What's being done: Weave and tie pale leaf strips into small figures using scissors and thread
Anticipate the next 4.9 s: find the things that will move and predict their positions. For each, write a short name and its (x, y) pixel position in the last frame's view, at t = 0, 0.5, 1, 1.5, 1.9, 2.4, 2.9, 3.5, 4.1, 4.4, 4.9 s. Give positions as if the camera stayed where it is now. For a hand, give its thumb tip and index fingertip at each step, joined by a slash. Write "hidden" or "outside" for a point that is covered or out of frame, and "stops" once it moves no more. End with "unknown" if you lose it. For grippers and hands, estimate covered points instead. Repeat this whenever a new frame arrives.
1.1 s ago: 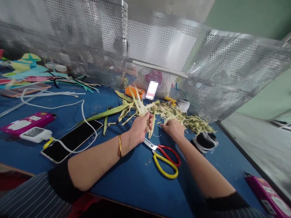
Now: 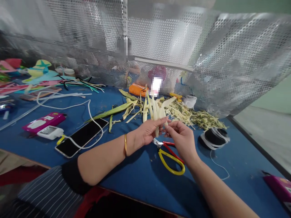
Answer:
bundle of pale leaf strips: (156, 115) (158, 117) (158, 120) (158, 118) (156, 116) (154, 113) (152, 113) (151, 113) (170, 107) (166, 123) (161, 125)
left hand: (169, 117)/(169, 121) (164, 117)/(173, 121) (162, 115)/(171, 118) (161, 114)/(165, 117) (159, 112)/(165, 116) (159, 108)/(161, 116) (158, 107)/(157, 120) (159, 109)/(159, 122) (155, 103)/(153, 92) (176, 126)/(181, 121) (174, 123)/(172, 131)
right hand: (164, 125)/(167, 128) (163, 127)/(164, 131) (162, 128)/(163, 133) (160, 130)/(160, 132) (161, 131)/(159, 137) (159, 129)/(159, 137) (157, 130)/(159, 131) (165, 125)/(162, 126) (186, 115)/(183, 115) (172, 125)/(165, 127) (180, 117)/(173, 119)

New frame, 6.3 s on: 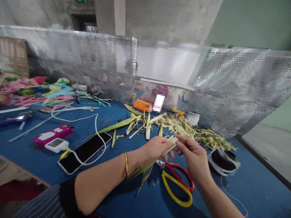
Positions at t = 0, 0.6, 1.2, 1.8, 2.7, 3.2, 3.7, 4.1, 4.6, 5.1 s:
bundle of pale leaf strips: (157, 155) (157, 155) (158, 155) (162, 152) (149, 157) (161, 150) (147, 145) (142, 137) (153, 137) (157, 142)
scissors with red and yellow handles: (172, 177) (172, 177) (172, 177) (172, 177) (172, 177) (172, 177) (166, 171) (188, 170) (200, 157) (197, 161)
left hand: (176, 143)/(175, 153) (176, 140)/(174, 152) (175, 140)/(174, 153) (175, 144)/(170, 154) (177, 145)/(172, 154) (172, 146)/(169, 155) (167, 131)/(166, 138) (159, 123)/(161, 128) (172, 125)/(173, 130) (177, 131)/(177, 136)
right hand: (176, 141)/(175, 136) (177, 141)/(175, 137) (174, 141)/(174, 142) (173, 143)/(173, 144) (174, 144)/(174, 144) (174, 141)/(173, 143) (181, 186)/(167, 165) (187, 179)/(178, 156) (187, 156)/(188, 147) (186, 158)/(185, 148)

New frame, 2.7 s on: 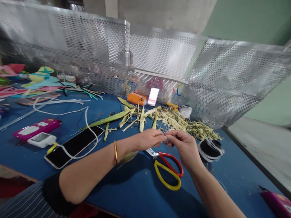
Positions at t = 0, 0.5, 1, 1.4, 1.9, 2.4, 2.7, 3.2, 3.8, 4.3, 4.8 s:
bundle of pale leaf strips: (141, 148) (154, 142) (140, 137) (134, 130) (146, 130) (150, 134) (150, 136) (150, 136) (150, 136) (150, 135) (150, 139)
scissors with red and yellow handles: (164, 164) (164, 164) (158, 161) (178, 159) (189, 147) (187, 151) (187, 152) (186, 152) (185, 152) (190, 149) (176, 152)
left hand: (169, 137)/(164, 145) (164, 138)/(161, 146) (159, 124)/(158, 130) (152, 115)/(153, 120) (165, 117)/(166, 123) (169, 124)/(170, 128) (170, 126)/(170, 130) (171, 127)/(171, 131) (170, 127)/(169, 131) (170, 124)/(170, 128) (163, 117)/(166, 121)
right hand: (166, 135)/(166, 136) (166, 133)/(165, 135) (172, 174)/(159, 155) (177, 167)/(170, 147) (177, 146)/(179, 138) (177, 148)/(176, 140) (176, 148)/(175, 140) (175, 147)/(174, 141) (174, 148)/(174, 146) (179, 143)/(179, 141) (175, 152)/(175, 146)

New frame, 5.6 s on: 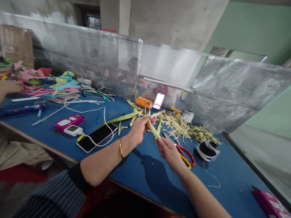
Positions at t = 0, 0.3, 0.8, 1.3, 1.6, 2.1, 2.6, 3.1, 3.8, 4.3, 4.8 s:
bundle of pale leaf strips: (154, 131) (156, 129) (157, 130) (162, 138) (162, 137) (152, 145) (151, 147) (149, 148) (150, 152) (151, 154) (152, 157)
thin white thread: (214, 176) (214, 176) (214, 176) (214, 176) (214, 176) (214, 176) (214, 176) (214, 176) (209, 175) (186, 155) (164, 149)
left hand: (150, 117)/(152, 119) (146, 119)/(148, 120) (144, 116)/(145, 114) (165, 139)/(168, 143) (163, 136)/(165, 143) (168, 140)/(168, 146) (171, 140)/(167, 147) (161, 135)/(159, 137) (161, 139)/(161, 141) (163, 144)/(164, 147) (165, 146)/(164, 148)
right hand: (158, 138)/(155, 143) (168, 135)/(166, 141) (172, 135)/(171, 141) (166, 138)/(167, 146) (178, 131)/(175, 139) (167, 138)/(168, 139) (168, 137)/(169, 138) (210, 171)/(216, 175) (212, 173)/(215, 177) (186, 154)/(187, 159) (164, 158)/(161, 156)

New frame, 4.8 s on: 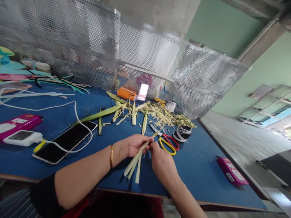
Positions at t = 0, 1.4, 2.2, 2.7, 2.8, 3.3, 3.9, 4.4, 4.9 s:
bundle of pale leaf strips: (140, 153) (133, 135) (133, 136) (134, 136) (133, 135) (133, 135) (134, 134) (139, 133) (136, 136)
scissors with red and yellow handles: (166, 140) (164, 140) (181, 167) (172, 155) (172, 154) (176, 160) (170, 160) (172, 158) (172, 158)
black spool wrapped with white cord: (182, 134) (182, 134) (182, 134) (182, 134) (182, 134) (182, 134) (182, 134) (198, 141) (199, 139)
thin white thread: (152, 143) (179, 133) (175, 135) (175, 136) (175, 135) (177, 137) (178, 138) (184, 133) (154, 126)
left hand: (152, 139)/(152, 142) (141, 123)/(141, 124) (141, 122)/(141, 123) (142, 123)/(142, 124) (142, 122)/(142, 124) (141, 122)/(142, 123) (142, 120)/(143, 122) (152, 122)/(151, 125) (149, 122)/(147, 125)
right hand: (152, 152)/(149, 150) (172, 143)/(171, 140) (174, 167)/(173, 168) (169, 145)/(162, 148) (169, 145)/(162, 147) (171, 148)/(164, 153) (170, 159)/(169, 149) (196, 132)/(206, 134) (161, 126)/(158, 123)

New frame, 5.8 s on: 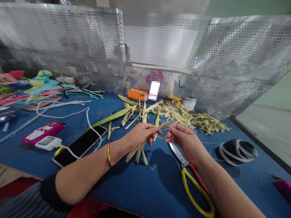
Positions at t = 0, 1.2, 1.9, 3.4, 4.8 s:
bundle of pale leaf strips: (145, 140) (156, 131) (151, 134) (141, 136) (160, 132)
thin white thread: (163, 137) (165, 138) (195, 142) (196, 142) (199, 144)
left hand: (160, 129)/(162, 134) (159, 129)/(161, 138) (155, 126)/(156, 132) (156, 130)/(155, 134) (161, 132)/(162, 138)
right hand: (168, 127)/(170, 133) (171, 128)/(171, 134) (162, 137)/(159, 143) (157, 144)/(156, 150) (168, 130)/(169, 130)

